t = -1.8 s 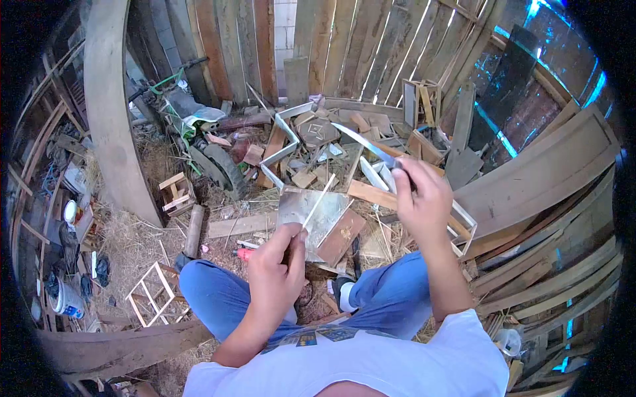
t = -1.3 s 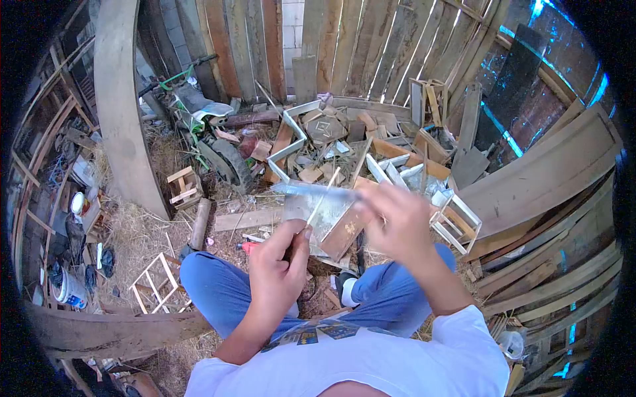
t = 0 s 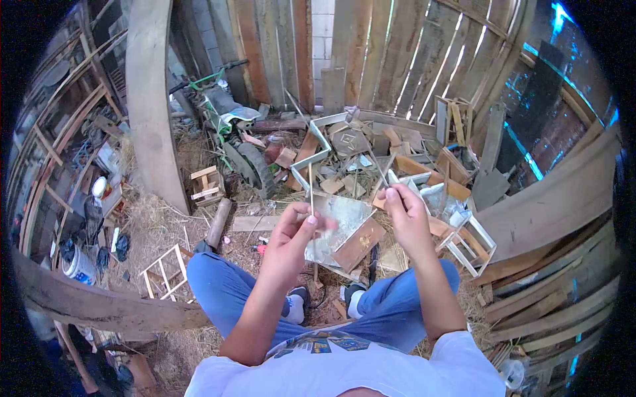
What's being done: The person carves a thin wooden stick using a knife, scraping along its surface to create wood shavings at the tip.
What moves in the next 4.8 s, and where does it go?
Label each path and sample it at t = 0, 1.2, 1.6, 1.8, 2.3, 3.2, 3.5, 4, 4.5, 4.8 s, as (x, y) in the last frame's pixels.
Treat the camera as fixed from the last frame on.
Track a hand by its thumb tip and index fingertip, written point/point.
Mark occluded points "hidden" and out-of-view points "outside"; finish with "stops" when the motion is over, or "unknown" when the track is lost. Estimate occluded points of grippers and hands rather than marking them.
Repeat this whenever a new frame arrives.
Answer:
knife with black handle: (382, 175) (364, 202) (372, 194) (381, 187) (375, 175) (365, 172) (317, 170) (314, 222) (324, 221) (335, 193)
thin wooden stick: (312, 213) (314, 203) (306, 202) (308, 194) (348, 186) (358, 182) (330, 156) (336, 147) (345, 148) (341, 150)
left hand: (313, 214)/(318, 213) (271, 172)/(276, 173) (253, 181)/(256, 181) (250, 181)/(255, 181) (291, 200)/(294, 197) (335, 234)/(341, 241) (311, 223)/(319, 228) (316, 228)/(325, 229) (322, 227)/(329, 233) (322, 228)/(328, 236)
right hand: (387, 191)/(380, 198) (354, 229)/(363, 229) (359, 215)/(369, 215) (362, 206)/(371, 208) (351, 185)/(346, 187) (352, 194)/(355, 198) (332, 181)/(333, 180) (330, 222)/(338, 214) (337, 219)/(345, 211) (344, 203)/(350, 198)

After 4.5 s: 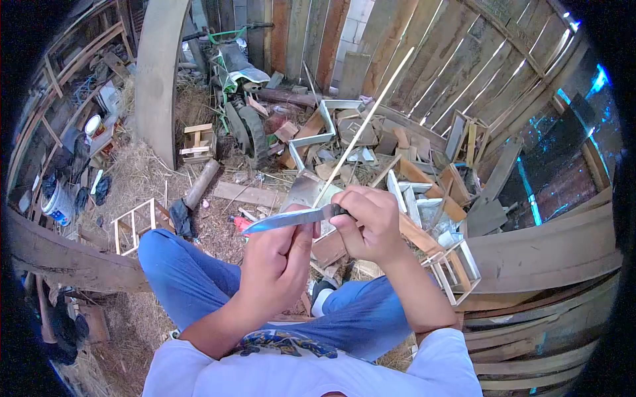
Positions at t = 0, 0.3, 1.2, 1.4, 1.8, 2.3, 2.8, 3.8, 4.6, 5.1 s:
knife with black handle: (310, 215) (332, 183) (361, 167) (393, 155) (346, 171) (311, 202) (309, 204) (323, 199) (414, 143) (321, 197)
thin wooden stick: (361, 129) (354, 130) (357, 169) (345, 170) (328, 157) (332, 148) (346, 143) (349, 165) (320, 157) (348, 149)
left hand: (305, 223)/(312, 233) (305, 224)/(311, 237) (305, 248)/(312, 262) (302, 247)/(308, 263) (288, 229)/(302, 239) (292, 218)/(303, 229) (301, 216)/(310, 225) (303, 226)/(312, 236) (282, 218)/(288, 231) (305, 215)/(313, 223)
right hand: (327, 217)/(339, 209) (340, 199)/(349, 194) (378, 181)/(378, 182) (396, 162)/(396, 164) (360, 186)/(365, 186) (331, 212)/(339, 205) (330, 211)/(341, 205) (353, 197)/(359, 193) (414, 150)/(410, 157) (343, 204)/(350, 200)

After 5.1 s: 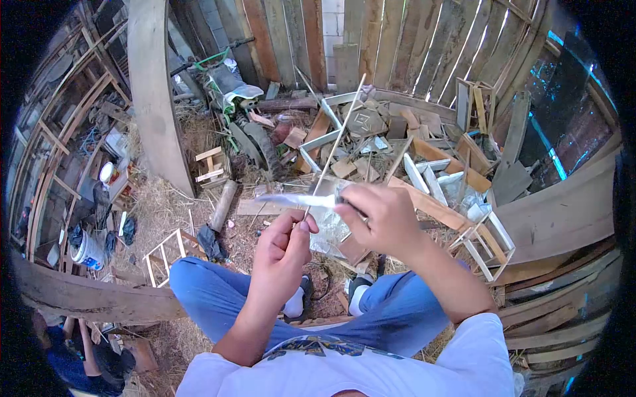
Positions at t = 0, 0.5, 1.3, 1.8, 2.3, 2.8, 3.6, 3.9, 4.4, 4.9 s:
knife with black handle: (318, 200) (307, 215) (314, 214) (323, 210) (437, 124) (392, 122) (348, 117) (362, 135) (350, 180) (347, 187)
thin wooden stick: (334, 147) (340, 144) (353, 135) (355, 151) (330, 164) (356, 178) (331, 186) (344, 173) (348, 168) (349, 184)
left hand: (305, 221)/(315, 228) (304, 224)/(314, 224) (310, 227)/(318, 227) (309, 230)/(316, 228) (293, 240)/(301, 246) (323, 240)/(330, 253) (316, 224)/(328, 231) (321, 228)/(331, 232) (325, 223)/(335, 229) (323, 236)/(331, 247)
right hand: (341, 204)/(348, 197) (333, 216)/(347, 213) (335, 226)/(352, 216) (346, 218)/(359, 214) (435, 126)/(428, 143) (389, 144)/(378, 156) (343, 140)/(341, 148) (370, 155)/(365, 168) (363, 193)/(369, 201) (365, 191)/(375, 202)

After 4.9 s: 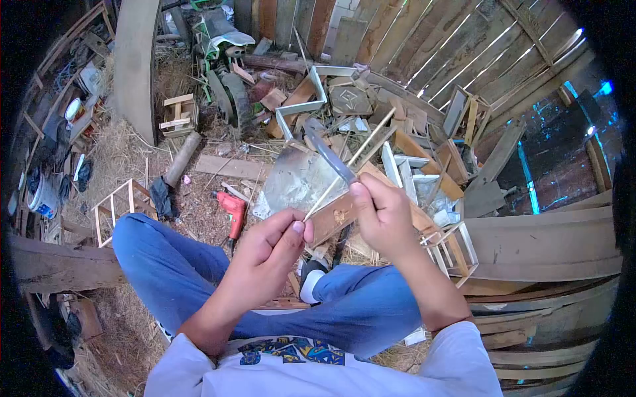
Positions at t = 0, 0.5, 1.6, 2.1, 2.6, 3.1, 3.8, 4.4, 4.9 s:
knife with black handle: (340, 167) (310, 191) (335, 167) (343, 166) (321, 194) (314, 197) (344, 169) (316, 205) (337, 187)
thin wooden stick: (349, 165) (339, 171) (329, 179) (332, 180) (332, 181) (335, 182) (340, 186) stops
left hand: (302, 225)/(310, 240) (293, 228)/(302, 245) (290, 233)/(298, 253) (292, 232)/(299, 253) (293, 232)/(300, 251) (297, 231)/(302, 250) (296, 237)/(296, 255) stops
right hand: (362, 176)/(368, 192) (341, 194)/(353, 207) (338, 203)/(347, 211) (352, 191)/(357, 203) (331, 208)/(334, 209) (331, 214)/(338, 220) (353, 191)/(365, 206) (348, 206)/(353, 212) (349, 199)/(360, 212)

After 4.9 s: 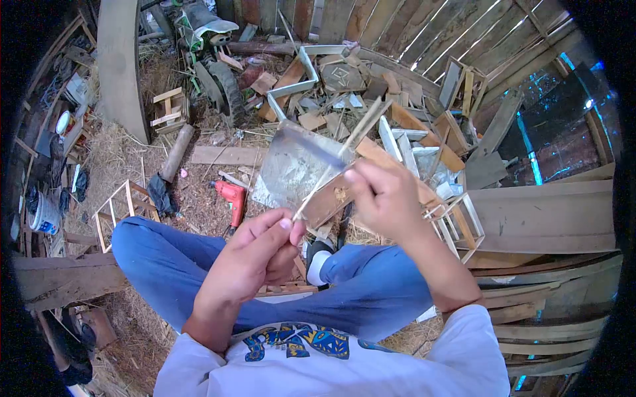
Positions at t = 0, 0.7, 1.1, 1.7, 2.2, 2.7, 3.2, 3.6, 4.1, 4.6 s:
knife with black handle: (333, 161) (304, 185) (320, 172) (307, 189) (313, 179) (320, 166) (328, 155) (305, 195) (345, 136) (343, 131)
thin wooden stick: (337, 159) (336, 156) (328, 149) (326, 149) (327, 151) (325, 151) (329, 151) (342, 158) (331, 154) (330, 158)
right hand: (347, 172)/(359, 185) (334, 187)/(341, 194) (328, 192)/(346, 202) (324, 194)/(340, 206) (323, 201)/(336, 207) (320, 200)/(339, 209) (337, 176)/(355, 191) (324, 203)/(345, 210) (352, 162)/(362, 173) (348, 168)/(352, 176)

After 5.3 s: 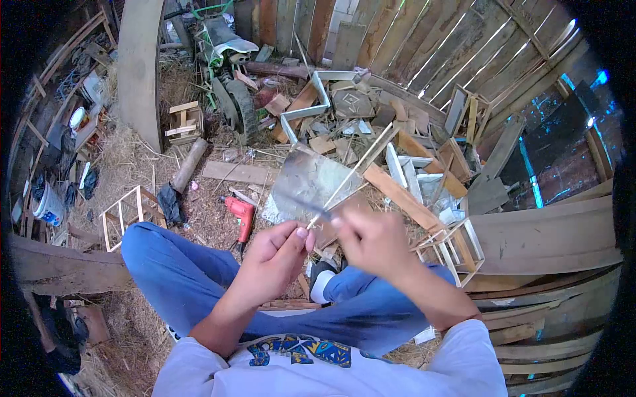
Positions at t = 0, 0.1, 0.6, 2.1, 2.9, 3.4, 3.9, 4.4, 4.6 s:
knife with black handle: (316, 209) (341, 178) (340, 178) (329, 190) (301, 211) (359, 144) (342, 174) (338, 176) (327, 189)
left hand: (305, 227)/(312, 247) (302, 227)/(311, 246) (304, 226)/(311, 246) (301, 220)/(308, 239) (305, 222)/(313, 239) (306, 220)/(314, 231) stops
right hand: (340, 215)/(354, 225) (353, 194)/(366, 208) (347, 201)/(361, 214) (341, 207)/(355, 218) (328, 218)/(343, 228) (369, 163)/(377, 180) (349, 195)/(362, 207) (354, 188)/(365, 203) (346, 196)/(358, 207)

